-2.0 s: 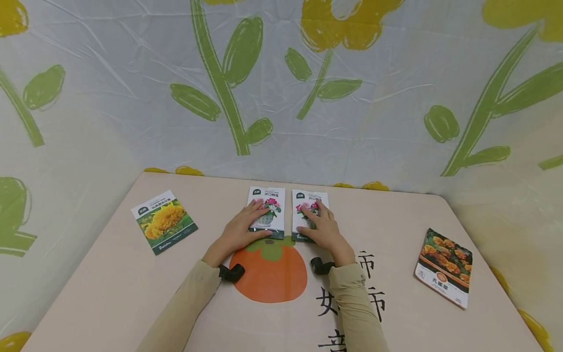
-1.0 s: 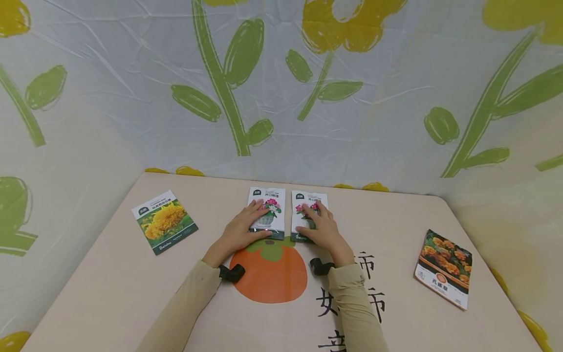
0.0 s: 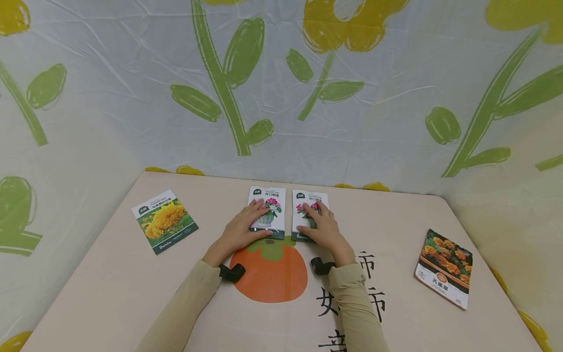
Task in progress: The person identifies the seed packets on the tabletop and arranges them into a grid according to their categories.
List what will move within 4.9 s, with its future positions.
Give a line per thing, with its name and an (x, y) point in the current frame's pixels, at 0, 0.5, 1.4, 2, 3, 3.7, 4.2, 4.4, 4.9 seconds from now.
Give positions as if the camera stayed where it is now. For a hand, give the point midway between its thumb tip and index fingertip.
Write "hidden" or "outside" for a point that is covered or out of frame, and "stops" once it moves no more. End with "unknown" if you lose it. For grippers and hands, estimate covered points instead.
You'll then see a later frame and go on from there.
left hand: (279, 221) (279, 221) (279, 221) (279, 220) (254, 216) (201, 211) (184, 213) (183, 214) (181, 221)

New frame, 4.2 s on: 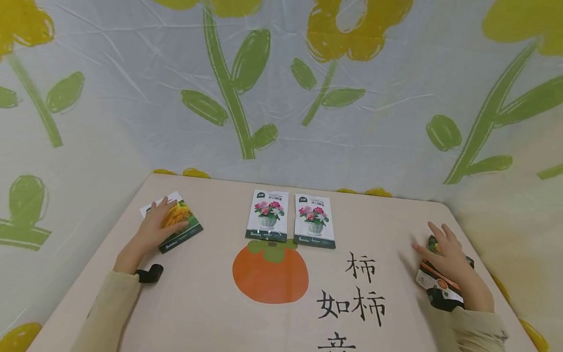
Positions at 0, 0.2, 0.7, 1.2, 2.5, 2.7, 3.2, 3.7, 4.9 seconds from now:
right hand: (432, 232) (437, 239) (436, 259) (439, 260) stops

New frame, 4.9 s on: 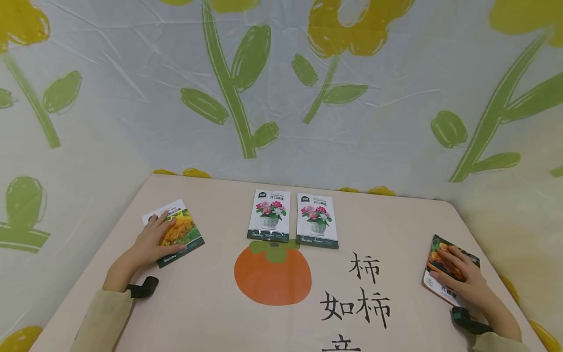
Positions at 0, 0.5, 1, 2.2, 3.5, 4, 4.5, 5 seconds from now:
yellow sunflower seed packet: hidden (172, 233) (173, 233) (174, 240) hidden (176, 241) stops

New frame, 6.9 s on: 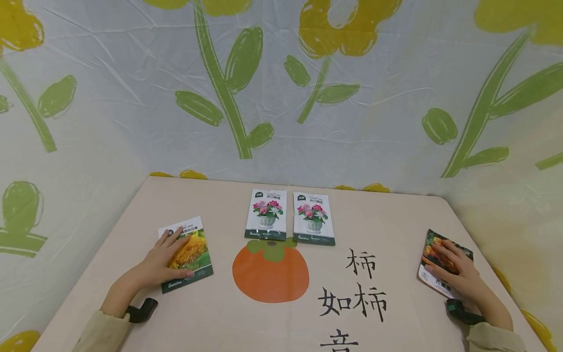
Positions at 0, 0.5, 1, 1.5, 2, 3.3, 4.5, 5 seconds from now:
yellow sunflower seed packet: (184, 253) (187, 255) (187, 255) (188, 257) (189, 258) hidden hidden (200, 265)

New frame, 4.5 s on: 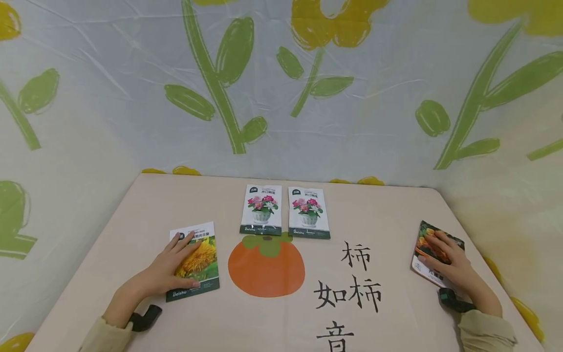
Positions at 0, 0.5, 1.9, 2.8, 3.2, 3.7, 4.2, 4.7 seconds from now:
yellow sunflower seed packet: hidden (195, 263) (203, 270) (208, 273) (211, 273) (215, 274) (219, 276) hidden

